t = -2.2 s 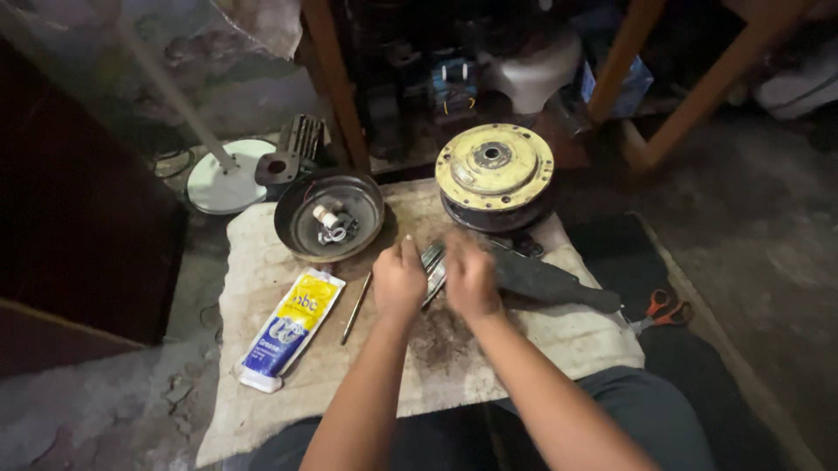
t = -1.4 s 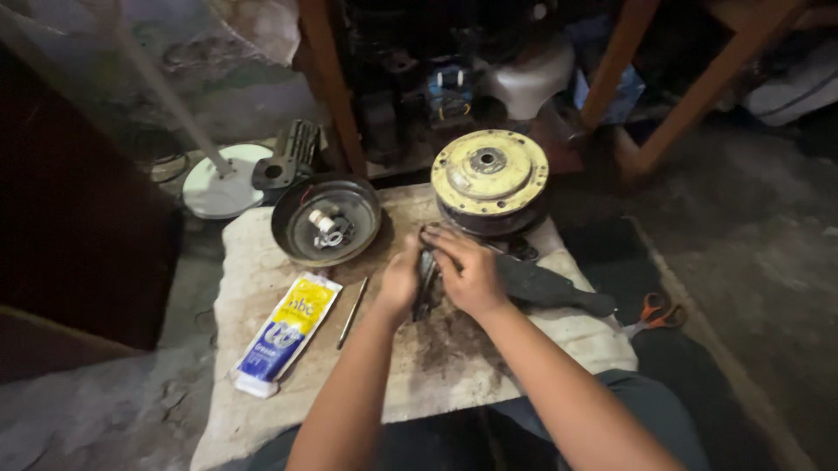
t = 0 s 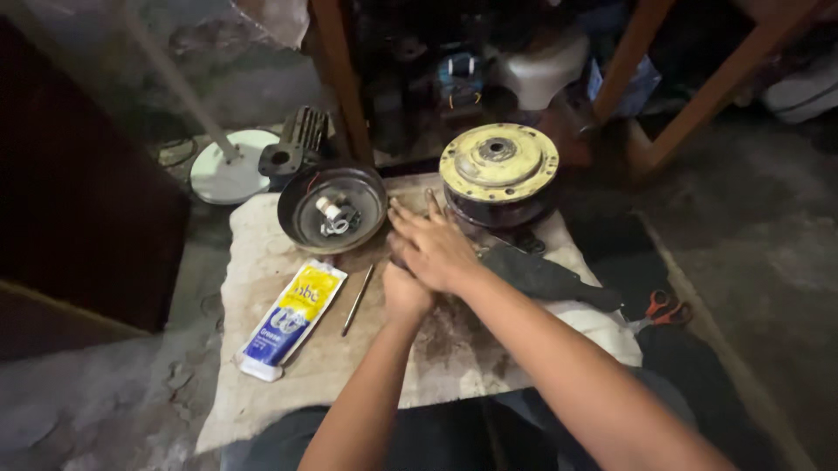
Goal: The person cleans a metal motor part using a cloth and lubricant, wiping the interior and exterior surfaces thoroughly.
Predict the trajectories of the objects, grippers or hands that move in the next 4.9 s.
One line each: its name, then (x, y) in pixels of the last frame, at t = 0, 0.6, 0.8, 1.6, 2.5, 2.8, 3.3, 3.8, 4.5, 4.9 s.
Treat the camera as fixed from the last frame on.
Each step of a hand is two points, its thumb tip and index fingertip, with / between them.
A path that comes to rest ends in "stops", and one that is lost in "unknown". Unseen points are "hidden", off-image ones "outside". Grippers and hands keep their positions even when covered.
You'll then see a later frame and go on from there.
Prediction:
ring-shaped metal motor part: (416, 266) (435, 259) (429, 266) (411, 279) (418, 268) (414, 270) (419, 265) stops
left hand: (433, 261)/(428, 253) (448, 275)/(439, 261) (438, 267)/(430, 268) (406, 292)/(413, 284) (425, 203)/(409, 212) (418, 203)/(408, 228) (406, 211)/(407, 227) (409, 210)/(410, 229) (410, 218)/(406, 234) (407, 219)/(403, 236)
right hand: (402, 251)/(399, 219) (428, 202)/(430, 180) (426, 222)/(425, 198) (413, 248)/(409, 227) (418, 229)/(426, 239) (422, 227)/(420, 227) (439, 214)/(426, 222) (432, 212)/(422, 205) (441, 232)/(444, 227) (429, 233)/(429, 227)

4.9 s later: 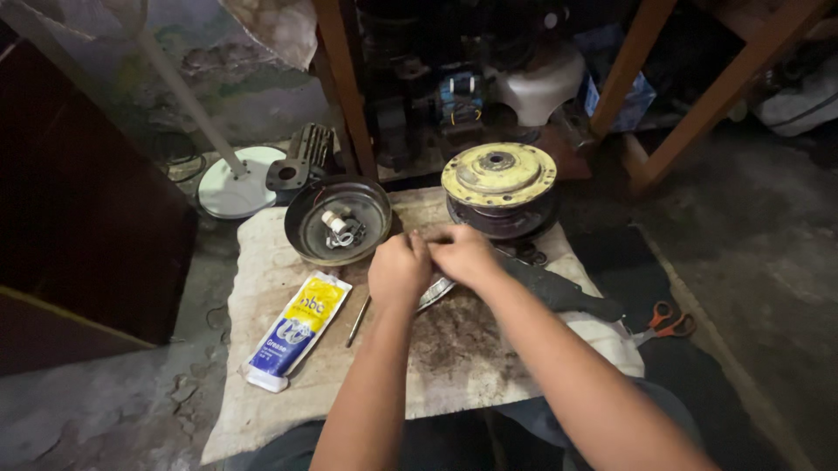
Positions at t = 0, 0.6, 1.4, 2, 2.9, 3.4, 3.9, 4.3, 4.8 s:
left hand: (416, 232)/(411, 248) (403, 231)/(397, 246) (427, 239)/(420, 256) (450, 288)/(439, 277) (427, 300)/(419, 289) (438, 291)/(423, 271) (442, 285)/(427, 270) (439, 269)/(423, 265) (449, 267)/(432, 265)
right hand: (437, 246)/(437, 240) (423, 250)/(427, 245) (449, 311)/(444, 259) (464, 294)/(455, 259) (453, 287)/(442, 256) (455, 286)/(449, 247) (451, 284)/(449, 253) (458, 306)/(445, 238) (448, 289)/(450, 240)

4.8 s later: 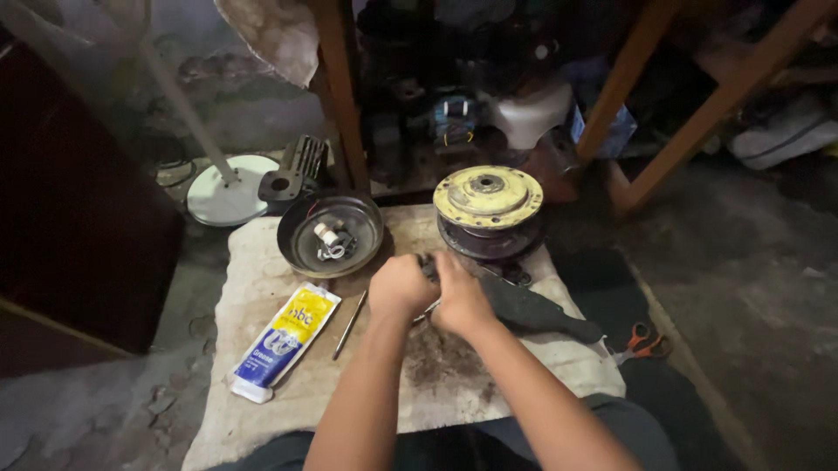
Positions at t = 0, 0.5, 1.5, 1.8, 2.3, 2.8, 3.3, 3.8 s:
left hand: (435, 281)/(417, 279) (426, 298)/(423, 278) (419, 286)/(408, 281) (427, 288)/(414, 277) (424, 284)/(409, 278) (421, 290)/(411, 279) (425, 284)/(415, 283) (423, 299)/(422, 282)
right hand: (433, 302)/(436, 254) (439, 294)/(439, 259) (431, 306)/(423, 246) (449, 303)/(451, 243) (433, 302)/(438, 246) (434, 310)/(440, 251) (431, 300)/(431, 258) (437, 293)/(434, 274)

